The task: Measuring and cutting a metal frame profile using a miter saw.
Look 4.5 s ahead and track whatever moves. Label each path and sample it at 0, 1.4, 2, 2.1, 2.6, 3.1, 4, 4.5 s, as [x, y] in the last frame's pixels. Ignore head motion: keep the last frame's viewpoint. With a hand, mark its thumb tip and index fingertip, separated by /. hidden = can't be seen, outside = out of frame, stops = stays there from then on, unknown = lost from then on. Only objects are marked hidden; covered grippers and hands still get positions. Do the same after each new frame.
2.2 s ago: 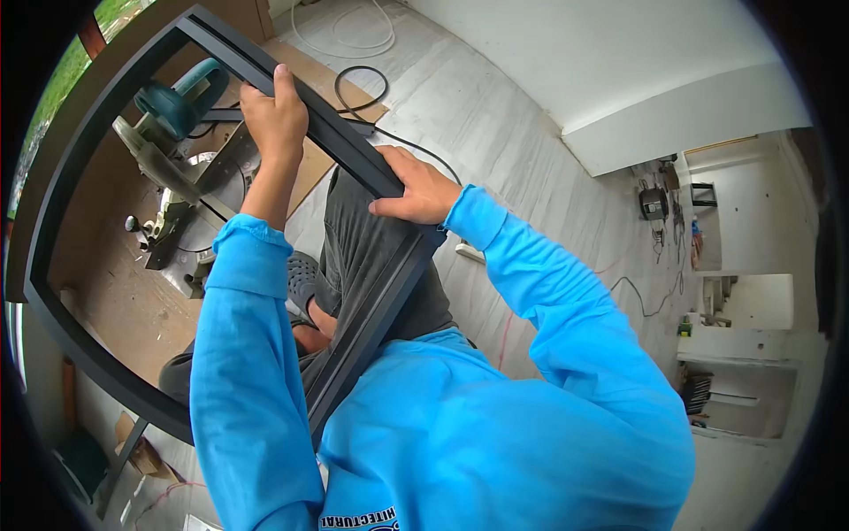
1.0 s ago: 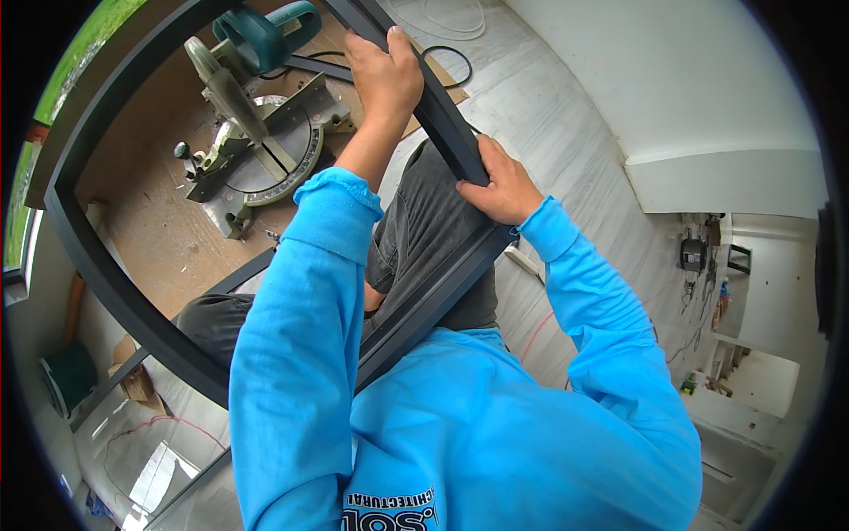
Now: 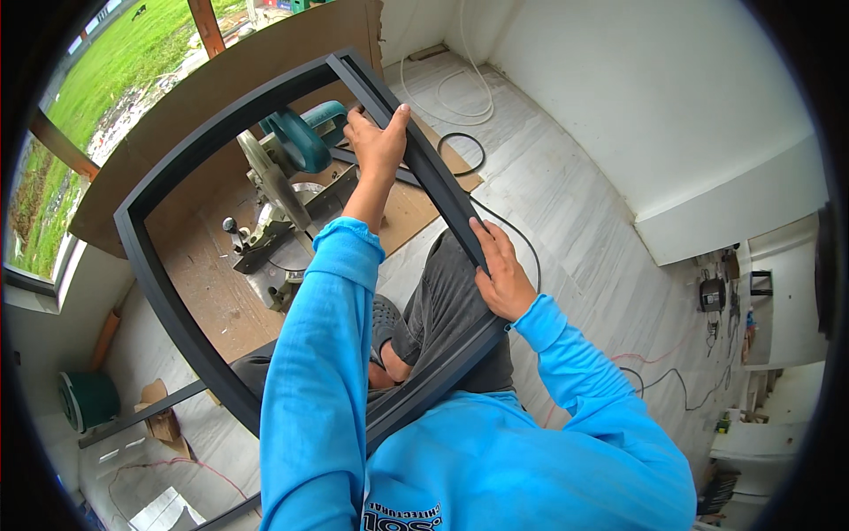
dark gray rectangular metal frame: [312, 252] [315, 234] [309, 241] [309, 240] [311, 249] [310, 251] [320, 255] [335, 291]
dark gray metal profile strip: [418, 162] [424, 174] [423, 181] [424, 181] [427, 192] [425, 196] [429, 199] [427, 215]
left hand: [403, 109]/[361, 110] [357, 90]/[398, 104] [359, 89]/[400, 108] [364, 89]/[400, 108] [365, 94]/[403, 107] [359, 96]/[398, 94] [432, 190]/[406, 194] [486, 288]/[481, 292]
right hand: [484, 271]/[476, 221] [475, 293]/[475, 238] [476, 297]/[479, 241] [474, 298]/[479, 243] [438, 183]/[448, 136] [348, 98]/[371, 69] [430, 148]/[431, 137] [474, 284]/[475, 270]

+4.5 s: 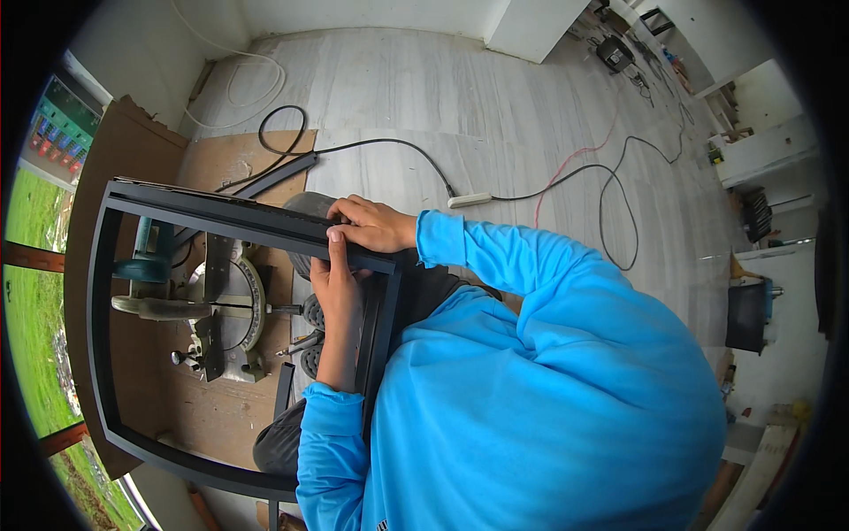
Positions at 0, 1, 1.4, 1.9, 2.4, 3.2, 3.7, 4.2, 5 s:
dark gray rectangular metal frame: [239, 345] [242, 350] [229, 341] [222, 337] [231, 334] [238, 352] [241, 347] [237, 351] [223, 343]
dark gray metal profile strip: [245, 226] [245, 231] [242, 231] [237, 225] [241, 231] [254, 238] [255, 235] [240, 236] [230, 238]
left hand: [334, 233]/[345, 233] [323, 231]/[336, 229] [224, 215]/[231, 233] [151, 186]/[155, 195] [221, 210]/[221, 212] [354, 253]/[361, 252] [351, 256]/[352, 249] [154, 202]/[160, 211] [132, 203]/[134, 217]

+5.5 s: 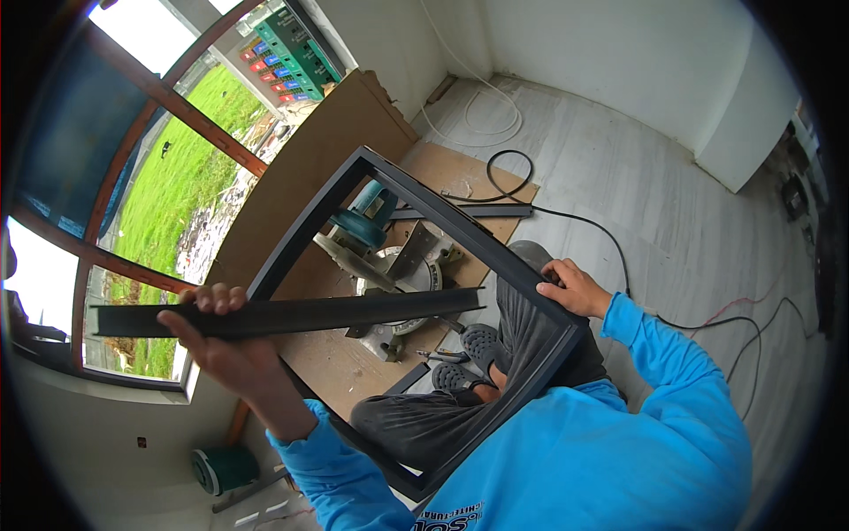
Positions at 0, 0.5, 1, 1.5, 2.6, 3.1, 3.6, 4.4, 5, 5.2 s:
dark gray rectangular metal frame: [405, 312] [381, 313] [369, 307] stops
dark gray metal profile strip: [292, 315] [213, 428] [365, 372] [368, 357] [367, 343] [374, 337] hidden hidden [365, 347] [365, 346]
miter saw with teal handle: [385, 272] [385, 272] [364, 270] [363, 274] [358, 274] [368, 278] [379, 278] stops
left hand: [164, 324]/[189, 302] [206, 429]/[215, 436] [386, 351]/[377, 351] [377, 340]/[365, 346] [375, 333]/[362, 334] [375, 332]/[365, 331] unknown
right hand: [541, 288]/[548, 272] [360, 219]/[362, 201] [366, 228]/[361, 199] [361, 225]/[361, 207] [355, 221]/[364, 223] [381, 219]/[382, 235] [402, 255]/[405, 250] [415, 258]/[415, 248] [418, 260]/[420, 252] [419, 260]/[421, 253]

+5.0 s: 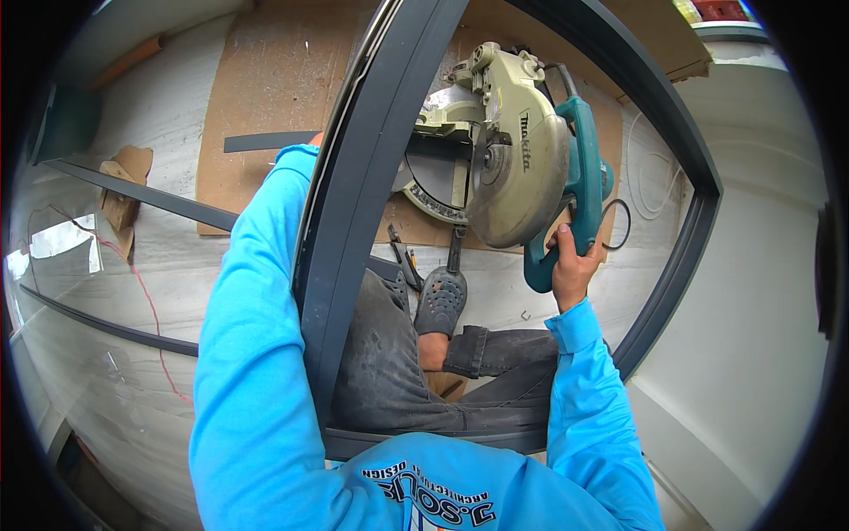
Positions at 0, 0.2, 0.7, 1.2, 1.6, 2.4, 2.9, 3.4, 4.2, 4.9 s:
dark gray rectangular metal frame: [504, 215] [504, 215] [504, 215] [504, 215] [504, 215] [504, 215] [504, 215] [504, 215] [487, 301] [470, 283]
dark gray metal profile strip: [341, 141] [342, 139] [343, 140] [345, 140] [346, 140] [348, 137] [319, 144] [110, 222] [58, 343] [612, 366]
miter saw with teal handle: [504, 157] [502, 156] [505, 156] [506, 157] [506, 157] [502, 150] [513, 140] [499, 168] stops
left hand: [388, 141]/[377, 126] [388, 139]/[377, 125] [390, 138]/[378, 126] [391, 136]/[378, 127] [391, 135]/[378, 128] [395, 127]/[381, 126] [342, 129]/[323, 136] [98, 179]/[149, 190] [42, 282]/[62, 236] [729, 149]/[696, 175]
right hand: [563, 224]/[570, 220] [561, 224]/[568, 220] [564, 222]/[571, 216] [562, 222]/[568, 218] [561, 221]/[568, 217] [539, 226]/[547, 217] [604, 159]/[612, 148] [630, 249]/[683, 222] [621, 331]/[659, 310] [518, 470]/[517, 442]

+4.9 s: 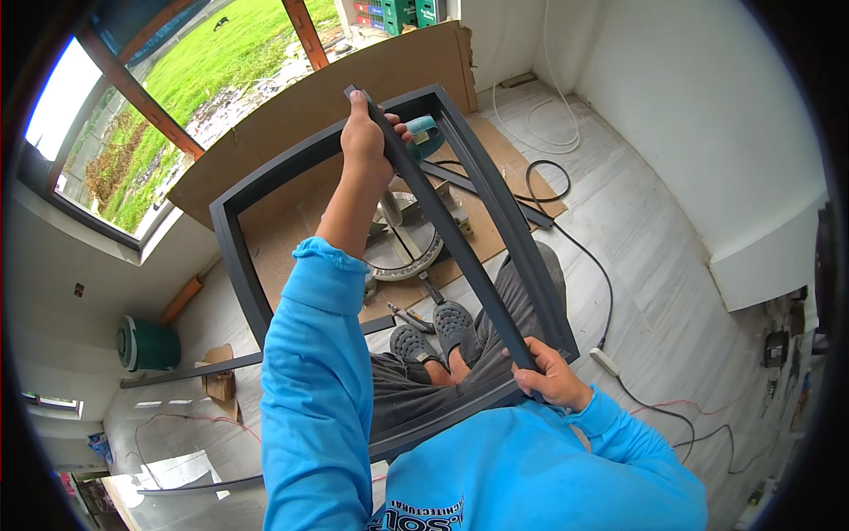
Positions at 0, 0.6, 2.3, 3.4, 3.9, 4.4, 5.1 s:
dark gray rectangular metal frame: [391, 272] [392, 260] [406, 284] [403, 254] [400, 248] [404, 246] [418, 249]
dark gray metal profile strip: [448, 232] [497, 222] [500, 217] [502, 202] [507, 195] [504, 194] [513, 214]
left hand: [351, 93]/[381, 111] [475, 153]/[472, 165] [466, 137]/[458, 148] [489, 144]/[462, 138] [451, 134]/[498, 149] [454, 134]/[494, 145] [466, 158]/[513, 173]
right hand: [517, 376]/[507, 353] [534, 354]/[545, 307] [528, 311]/[540, 255] [540, 300]/[553, 264] [541, 301]/[552, 267] [460, 133]/[494, 99] [515, 202]/[531, 158]

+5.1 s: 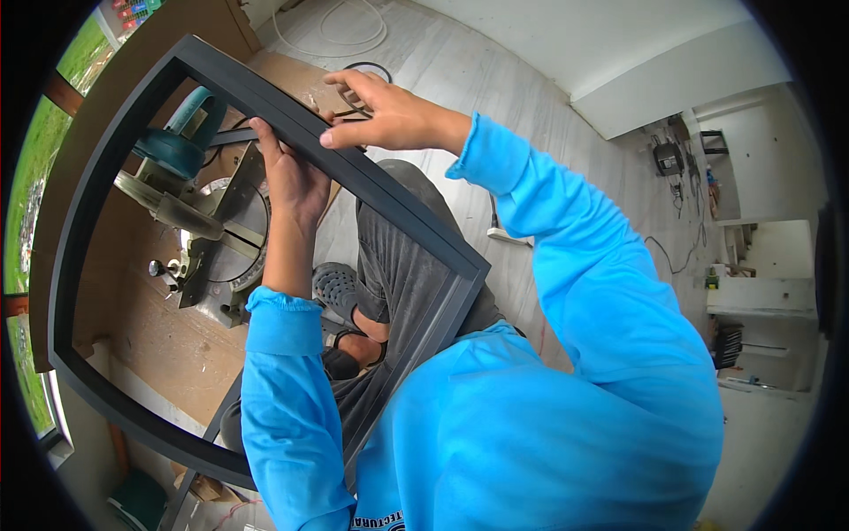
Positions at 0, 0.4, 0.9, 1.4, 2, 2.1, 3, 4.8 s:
dark gray rectangular metal frame: [252, 265] [262, 284] [259, 286] [282, 300] [283, 301] [281, 301] [255, 303] [493, 227]
dark gray metal profile strip: [338, 162] [332, 161] [338, 167] [349, 174] [351, 176] [349, 176] [342, 167] [618, 205]
left hand: [246, 124]/[317, 109] [294, 160]/[367, 153] [214, 395]/[199, 371] [202, 459]/[189, 451] [196, 465]/[184, 459] [197, 465]/[185, 459] [201, 436]/[196, 435] unknown
right hand: [335, 149]/[335, 79] [449, 267]/[433, 207] [466, 269]/[464, 247] [471, 283]/[468, 255] [472, 267]/[463, 254] [468, 270]/[463, 255] [312, 188]/[321, 153] [702, 116]/[672, 92]

